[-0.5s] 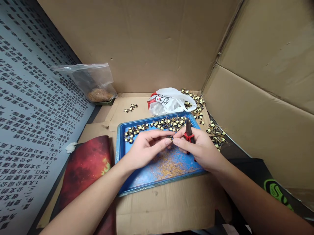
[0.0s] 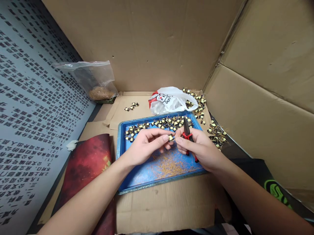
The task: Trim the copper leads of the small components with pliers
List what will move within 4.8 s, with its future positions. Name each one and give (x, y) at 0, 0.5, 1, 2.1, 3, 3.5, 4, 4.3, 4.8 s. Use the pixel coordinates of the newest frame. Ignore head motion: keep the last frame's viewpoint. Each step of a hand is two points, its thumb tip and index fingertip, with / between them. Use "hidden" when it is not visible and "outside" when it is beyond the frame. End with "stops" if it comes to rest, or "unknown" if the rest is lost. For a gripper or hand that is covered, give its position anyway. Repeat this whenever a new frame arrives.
red and black pliers: (187, 135) (188, 135) (187, 135) (179, 134) (180, 135) (179, 136) (179, 138) (183, 131) (180, 137)
small yellow and black component: (171, 138) (171, 138) (173, 139) (159, 123) (160, 125) (161, 130) (161, 129) (166, 137) (160, 128)
left hand: (172, 138)/(176, 138) (171, 138)/(177, 138) (172, 145)/(176, 138) (163, 127)/(159, 124) (162, 128)/(161, 128) (163, 131)/(160, 130) (164, 132)/(160, 130) (166, 139)/(164, 136) (162, 131)/(160, 129)
right hand: (174, 138)/(178, 142) (174, 138)/(179, 143) (175, 136)/(177, 140) (176, 139)/(169, 126) (177, 138)/(169, 126) unknown

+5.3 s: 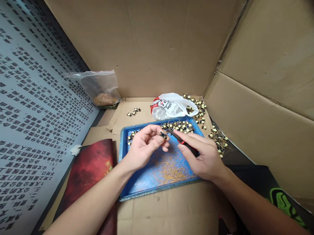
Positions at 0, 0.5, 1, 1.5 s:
right hand: (181, 145)/(173, 131) (180, 146)/(172, 133) (180, 145)/(171, 131) (177, 148)/(168, 135)

